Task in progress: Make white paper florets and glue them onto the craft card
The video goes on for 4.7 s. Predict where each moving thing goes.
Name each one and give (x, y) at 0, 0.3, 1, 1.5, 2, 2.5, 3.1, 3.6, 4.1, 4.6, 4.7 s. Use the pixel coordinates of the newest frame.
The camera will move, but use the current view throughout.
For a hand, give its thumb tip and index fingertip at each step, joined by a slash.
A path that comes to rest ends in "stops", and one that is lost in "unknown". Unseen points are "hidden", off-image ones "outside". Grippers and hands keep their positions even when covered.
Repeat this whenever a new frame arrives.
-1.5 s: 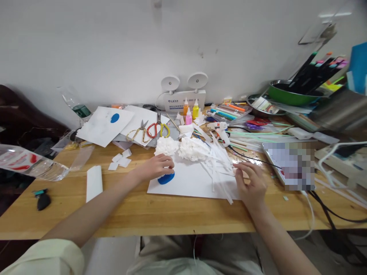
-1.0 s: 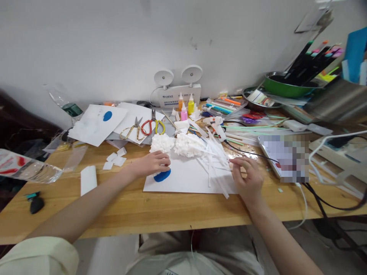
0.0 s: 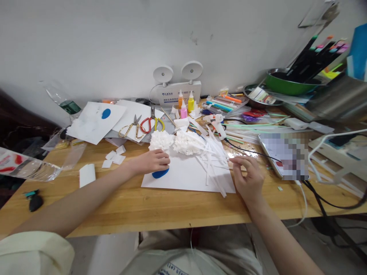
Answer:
white paper strip for a floret: hidden hidden hidden hidden hidden hidden hidden hidden hidden (210, 153) (205, 145)
left hand: (165, 165)/(167, 169) (165, 164)/(166, 169) (167, 163)/(168, 162) (168, 165)/(167, 162) (166, 165)/(167, 163) (167, 164)/(166, 163) (167, 164)/(166, 163) (148, 180)/(147, 166) (154, 185)/(150, 166) (156, 160)/(156, 162) (164, 151)/(166, 154)
right hand: (236, 163)/(231, 161) (235, 163)/(230, 161) (235, 164)/(231, 162) (236, 165)/(231, 163) (236, 165)/(231, 163) (236, 165)/(231, 164) (236, 165)/(231, 164) (217, 175)/(214, 170) (209, 180)/(208, 169) (206, 152)/(206, 149) (200, 145)/(200, 142)

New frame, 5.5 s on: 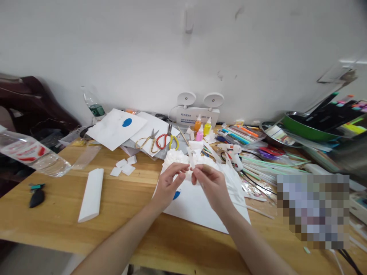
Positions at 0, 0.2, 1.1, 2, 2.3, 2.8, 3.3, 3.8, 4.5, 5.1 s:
white paper strip for a floret: (190, 164) (187, 174) (185, 179) (188, 184) stops
left hand: (185, 173)/(190, 168) (185, 173)/(190, 175) (177, 182)/(175, 189) (185, 184)/(185, 190) (184, 183)/(185, 189) (185, 185)/(186, 189) (185, 185)/(187, 187) (185, 183)/(186, 186) (188, 182)/(190, 183) (187, 182)/(192, 183)
right hand: (196, 169)/(193, 172) (187, 178)/(185, 183) (192, 183)/(191, 186) (190, 186)/(191, 187) (190, 185)/(191, 187) (191, 185)/(192, 187) (191, 184)/(192, 186) stops

